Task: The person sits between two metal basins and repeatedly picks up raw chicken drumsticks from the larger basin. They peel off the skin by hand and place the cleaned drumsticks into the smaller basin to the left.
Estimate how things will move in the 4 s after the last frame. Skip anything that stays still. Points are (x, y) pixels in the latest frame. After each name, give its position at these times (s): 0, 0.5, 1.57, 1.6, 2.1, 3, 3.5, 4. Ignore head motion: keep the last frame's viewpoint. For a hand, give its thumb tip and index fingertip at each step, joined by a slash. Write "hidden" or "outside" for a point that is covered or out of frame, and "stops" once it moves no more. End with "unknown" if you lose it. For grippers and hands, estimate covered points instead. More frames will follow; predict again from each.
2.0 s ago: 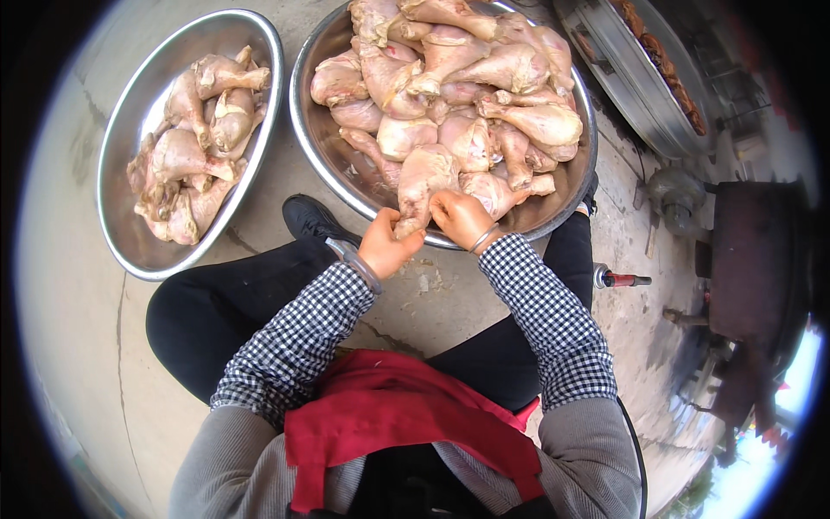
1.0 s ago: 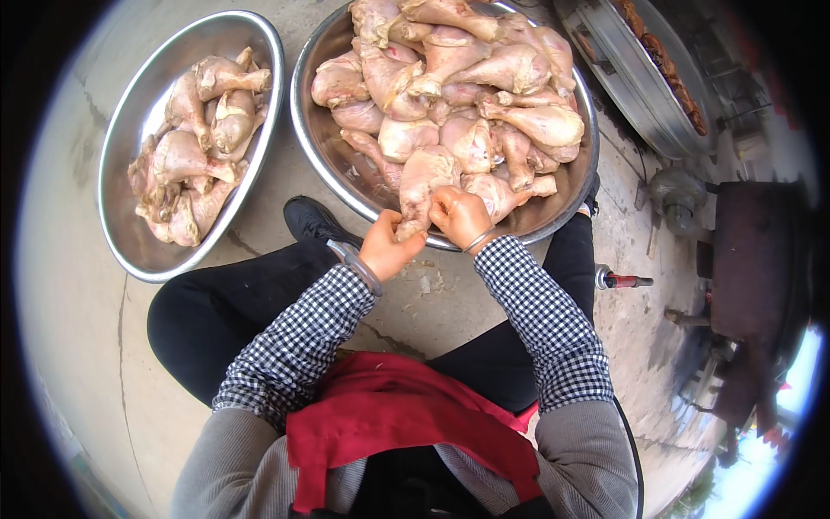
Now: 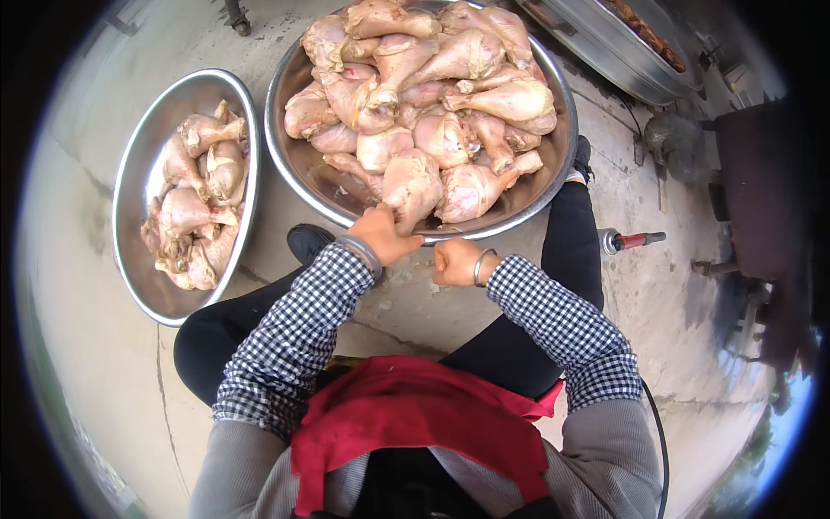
raw chicken drumstick: (411, 188) (408, 188) (415, 191) (416, 191) (417, 184) (420, 179) (421, 174) (417, 180)
left hand: (416, 244)/(384, 219) (387, 240)/(382, 229) (409, 249)/(393, 226) (410, 249)/(393, 226) (399, 247)/(382, 221) (406, 243)/(389, 228) (406, 247)/(393, 226) (408, 236)/(402, 231)
right hand: (440, 272)/(444, 268) (424, 292)/(428, 287) (436, 190)/(441, 185) (436, 189)/(441, 184) (430, 187)/(431, 190) (420, 212)/(415, 203) (417, 218)/(415, 214) (452, 166)/(453, 165)

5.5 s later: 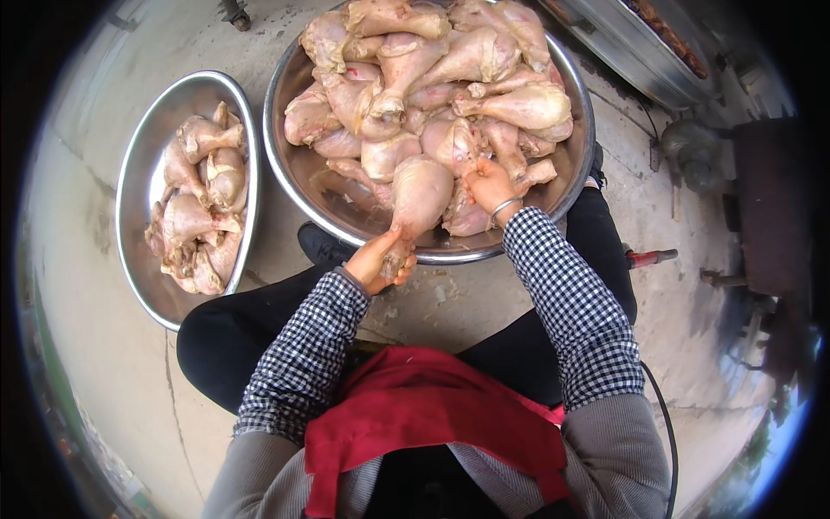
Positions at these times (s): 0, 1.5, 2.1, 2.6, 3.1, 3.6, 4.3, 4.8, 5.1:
left hand: (394, 220)/(414, 247) (405, 232)/(407, 231) (405, 260)/(399, 218) (410, 261)/(399, 217) (413, 267)/(403, 222) (422, 271)/(412, 220) (419, 261)/(410, 216) (418, 274)/(407, 237) (415, 277)/(409, 254)
right hand: (464, 172)/(462, 178) (417, 226)/(420, 227) (416, 248)/(414, 239) (413, 253)/(420, 249) (414, 252)/(414, 247) (417, 257)/(417, 253) (449, 255)/(454, 251) (468, 300)/(456, 280) (429, 269)/(428, 256)

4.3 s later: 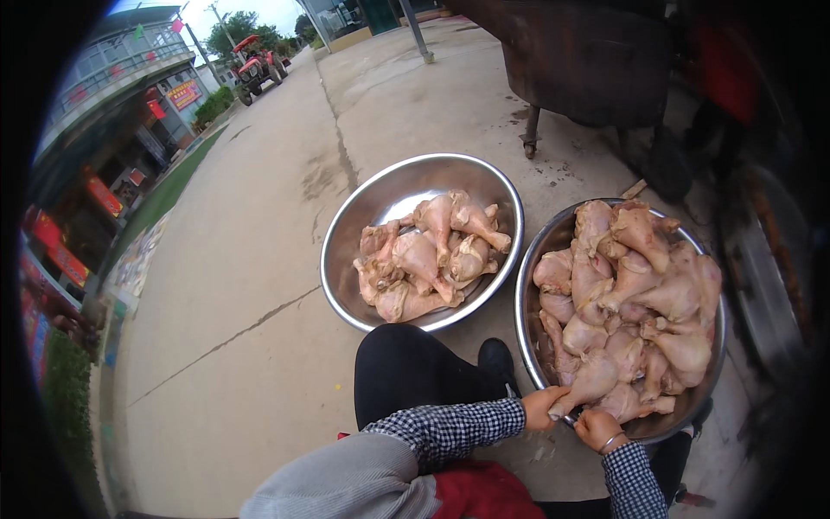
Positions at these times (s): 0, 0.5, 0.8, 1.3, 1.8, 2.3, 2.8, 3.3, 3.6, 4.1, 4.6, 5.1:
left hand: (556, 418)/(571, 385) (552, 424)/(561, 397) (550, 424)/(557, 408) (547, 425)/(546, 414) (558, 426)/(557, 408) (560, 425)/(554, 413) (557, 424)/(564, 412) (559, 425)/(563, 411) (561, 424)/(567, 411) (556, 426)/(555, 416) (549, 417)/(557, 412) (550, 413)/(550, 413)
right hand: (577, 426)/(581, 425) (563, 464)/(564, 447) (565, 424)/(569, 415) (555, 427)/(562, 425) (575, 407)/(578, 408) (567, 449)/(570, 436) (569, 446)/(576, 439) (569, 447)/(576, 439) (571, 448)/(576, 438) (566, 445)/(574, 440) (573, 426)/(575, 427) (573, 429)/(575, 427)

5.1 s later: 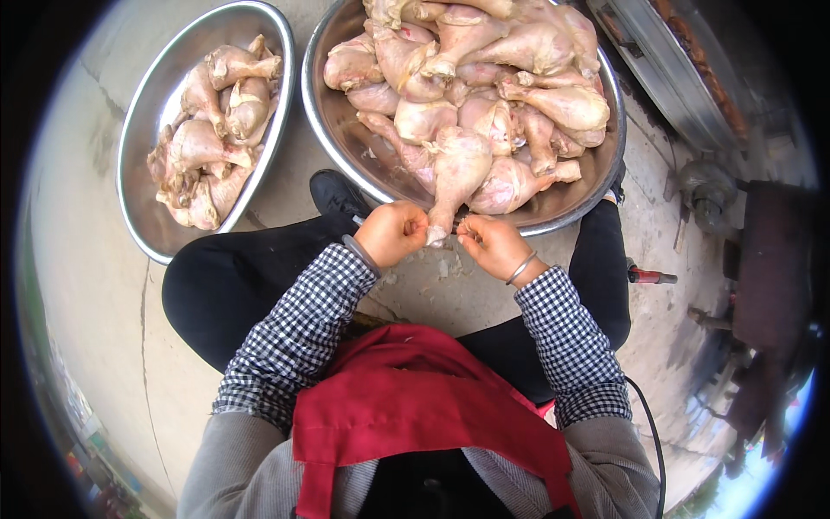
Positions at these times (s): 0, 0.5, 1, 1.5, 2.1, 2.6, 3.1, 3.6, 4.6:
raw chicken drumstick: (458, 169) (457, 169) (458, 170) (464, 171) (462, 170) (462, 162) (211, 101) (238, 170) (238, 170)
raw chicken drumstick: (462, 34) (462, 34) (462, 34) (462, 34) (462, 34) (462, 34) (462, 34) (466, 36) (460, 182)
left hand: (422, 231)/(422, 231) (414, 234)/(422, 226) (428, 230)/(434, 221) (429, 243)/(435, 230) (436, 241)/(443, 229) (486, 207)/(481, 218) (266, 119)/(268, 121) (449, 65)/(422, 47) (440, 229)/(441, 228)
right hand: (462, 239)/(465, 234) (463, 244)/(467, 237) (463, 243)/(466, 236) (463, 243)/(467, 237) (467, 243)/(471, 236) (485, 220)/(488, 216) (486, 216)/(493, 212) (496, 215)/(506, 210) (496, 214)/(503, 211)

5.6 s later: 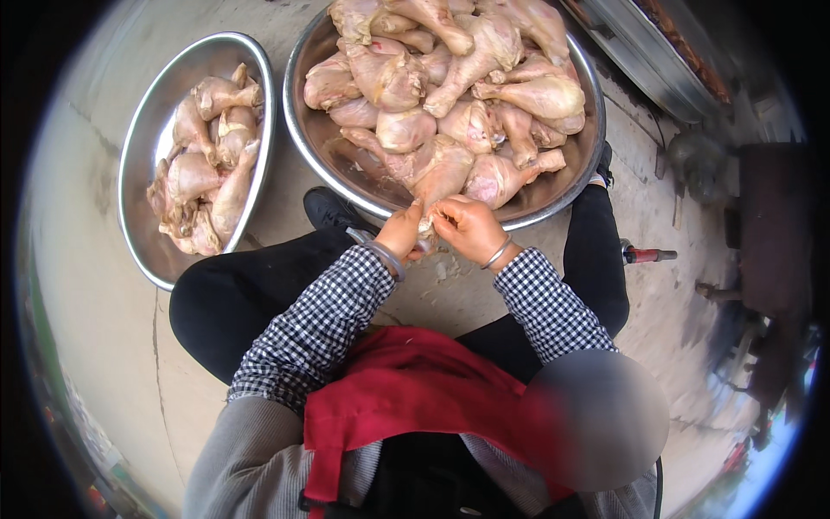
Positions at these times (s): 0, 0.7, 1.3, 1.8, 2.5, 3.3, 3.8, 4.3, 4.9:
left hand: (416, 201)/(431, 219) (429, 209)/(435, 212) (424, 241)/(429, 221) (424, 239)/(425, 232) (426, 217)/(428, 221) (411, 215)/(414, 218) (425, 229)/(419, 223) (435, 242)/(426, 230) (433, 244)/(426, 230)
right hand: (434, 221)/(432, 215) (418, 232)/(418, 227) (450, 288)/(447, 287) (450, 226)/(452, 225) (438, 234)/(434, 226) (441, 224)/(453, 227) (459, 252)/(450, 245) (437, 225)/(435, 219) (448, 223)/(444, 216)

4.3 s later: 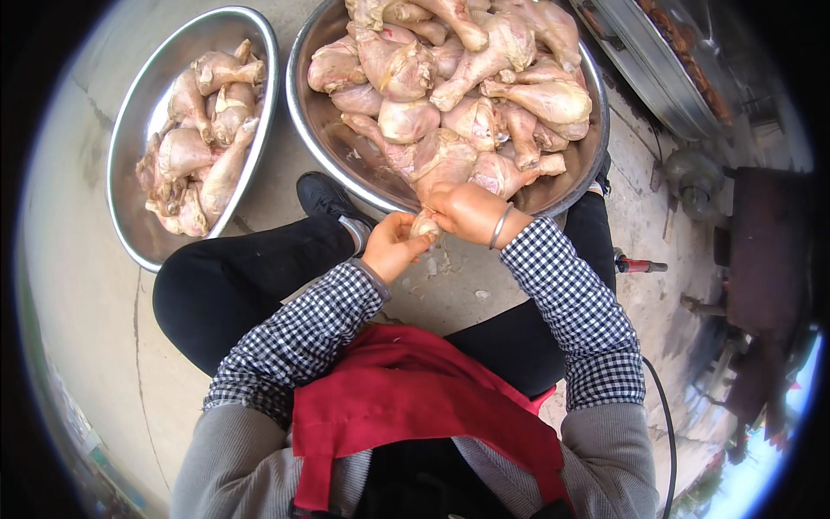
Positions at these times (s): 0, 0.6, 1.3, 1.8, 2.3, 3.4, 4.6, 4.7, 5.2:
left hand: (432, 236)/(422, 224) (429, 238)/(422, 224) (427, 237)/(424, 225) (420, 236)/(416, 224) (432, 199)/(416, 210) (418, 201)/(433, 212) stops
right hand: (437, 219)/(434, 214) (447, 218)/(444, 211) (445, 223)/(446, 222) (433, 231)/(434, 236) (451, 223)/(456, 222) (453, 220)/(454, 221) (433, 234)/(440, 232) (434, 234)/(443, 233) (438, 232)/(440, 225)

